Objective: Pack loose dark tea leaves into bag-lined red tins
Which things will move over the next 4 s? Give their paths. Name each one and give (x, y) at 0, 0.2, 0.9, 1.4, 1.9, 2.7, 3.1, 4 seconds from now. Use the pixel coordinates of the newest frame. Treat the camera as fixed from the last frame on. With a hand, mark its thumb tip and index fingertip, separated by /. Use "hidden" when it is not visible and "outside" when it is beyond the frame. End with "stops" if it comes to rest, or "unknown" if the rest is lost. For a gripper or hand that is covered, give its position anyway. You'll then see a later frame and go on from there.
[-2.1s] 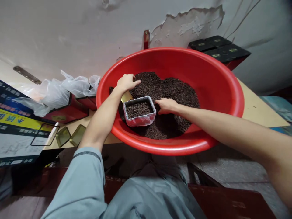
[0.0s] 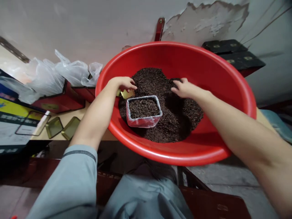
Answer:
right hand: (174, 87)/(174, 82) (168, 94)/(175, 91) (143, 88)/(142, 82) (140, 99)/(134, 99) (138, 124)/(127, 106) (165, 96)/(169, 92) (158, 92)/(163, 92) (141, 91)/(145, 90)

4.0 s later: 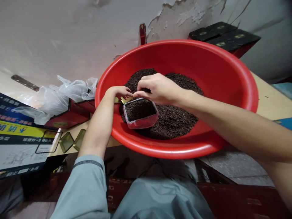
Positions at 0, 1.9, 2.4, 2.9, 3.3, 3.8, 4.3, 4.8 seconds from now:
right hand: (132, 95)/(137, 94) (120, 108)/(120, 110) (125, 103)/(123, 110) (134, 115)/(140, 111) (131, 118)/(138, 114) (124, 110)/(132, 111) (127, 107)/(136, 110) (137, 85)/(159, 92)

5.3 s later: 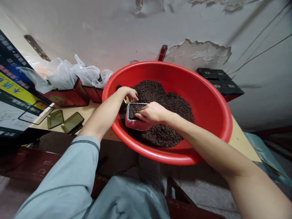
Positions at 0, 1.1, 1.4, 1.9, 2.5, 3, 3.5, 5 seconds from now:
clear plastic liner bag: (137, 115) (137, 115) (137, 115) (137, 115) (137, 115) (137, 115) (137, 115) (145, 111)
right hand: (136, 113)/(145, 117) (135, 101)/(143, 110) (138, 111)/(149, 116) (130, 115)/(138, 116) (128, 109)/(135, 112) (132, 106)/(139, 110) (131, 107)/(137, 111) (153, 111)/(150, 111)

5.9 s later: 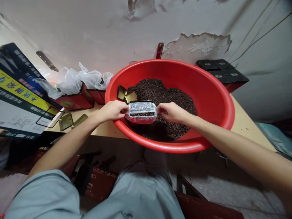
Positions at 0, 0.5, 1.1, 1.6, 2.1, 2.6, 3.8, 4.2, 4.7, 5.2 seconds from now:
left hand: (123, 114)/(125, 115) (123, 118)/(128, 115) (127, 112)/(123, 113) (126, 108)/(126, 106) (136, 110)/(141, 110) (133, 109)/(128, 108) (126, 109)/(127, 99) (125, 103)/(122, 105) (126, 112)/(127, 98) (125, 102)/(124, 101)
right hand: (161, 113)/(157, 114) (154, 115)/(159, 112) (157, 111)/(163, 113) (155, 106)/(163, 108) (144, 110)/(143, 110) (152, 106)/(156, 106) (164, 110)/(153, 111) (159, 101)/(159, 105) (159, 110)/(157, 106) (155, 102)/(158, 103)

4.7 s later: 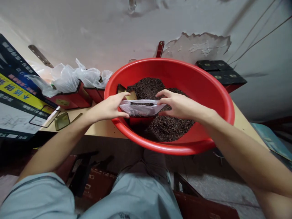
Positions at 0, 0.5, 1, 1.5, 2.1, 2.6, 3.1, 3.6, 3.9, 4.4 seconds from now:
left hand: (127, 112)/(128, 97) (125, 101)/(124, 100) (137, 111)/(137, 104) (135, 109)/(133, 104) (141, 107)/(144, 109) (140, 111)/(139, 96) (137, 110)/(143, 111) (137, 110)/(145, 104) (138, 113)/(140, 103) (131, 116)/(146, 96)
right hand: (161, 110)/(158, 106) (157, 102)/(159, 103) (150, 114)/(147, 100) (150, 107)/(151, 108) (142, 111)/(142, 111) (142, 108)/(143, 110) (143, 110)/(138, 106) (140, 110)/(144, 111) (145, 108)/(144, 111) (144, 111)/(146, 112)

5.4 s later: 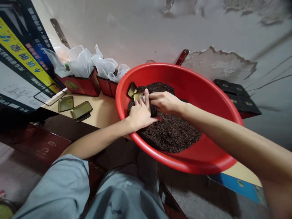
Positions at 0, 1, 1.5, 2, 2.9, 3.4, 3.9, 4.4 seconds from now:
red rectangular tea tin: (147, 111) (148, 118) (152, 117) (153, 117) (151, 123) (155, 122) stops
clear plastic liner bag: (144, 101) (147, 113) (149, 113) (149, 114) hidden hidden hidden hidden
black tin lid with gold inside: (132, 89) (132, 89) (133, 89) (138, 97) (150, 117) (153, 113) stops
left hand: (159, 119)/(148, 90) (139, 117)/(154, 100) (132, 90)/(135, 87) unknown
right hand: (152, 104)/(150, 108) (159, 123)/(150, 116) (153, 128)/(150, 115) (153, 127)/(150, 116) (153, 128)/(152, 120) (153, 129)/(159, 120) (147, 130)/(160, 103) (149, 123)/(157, 104)

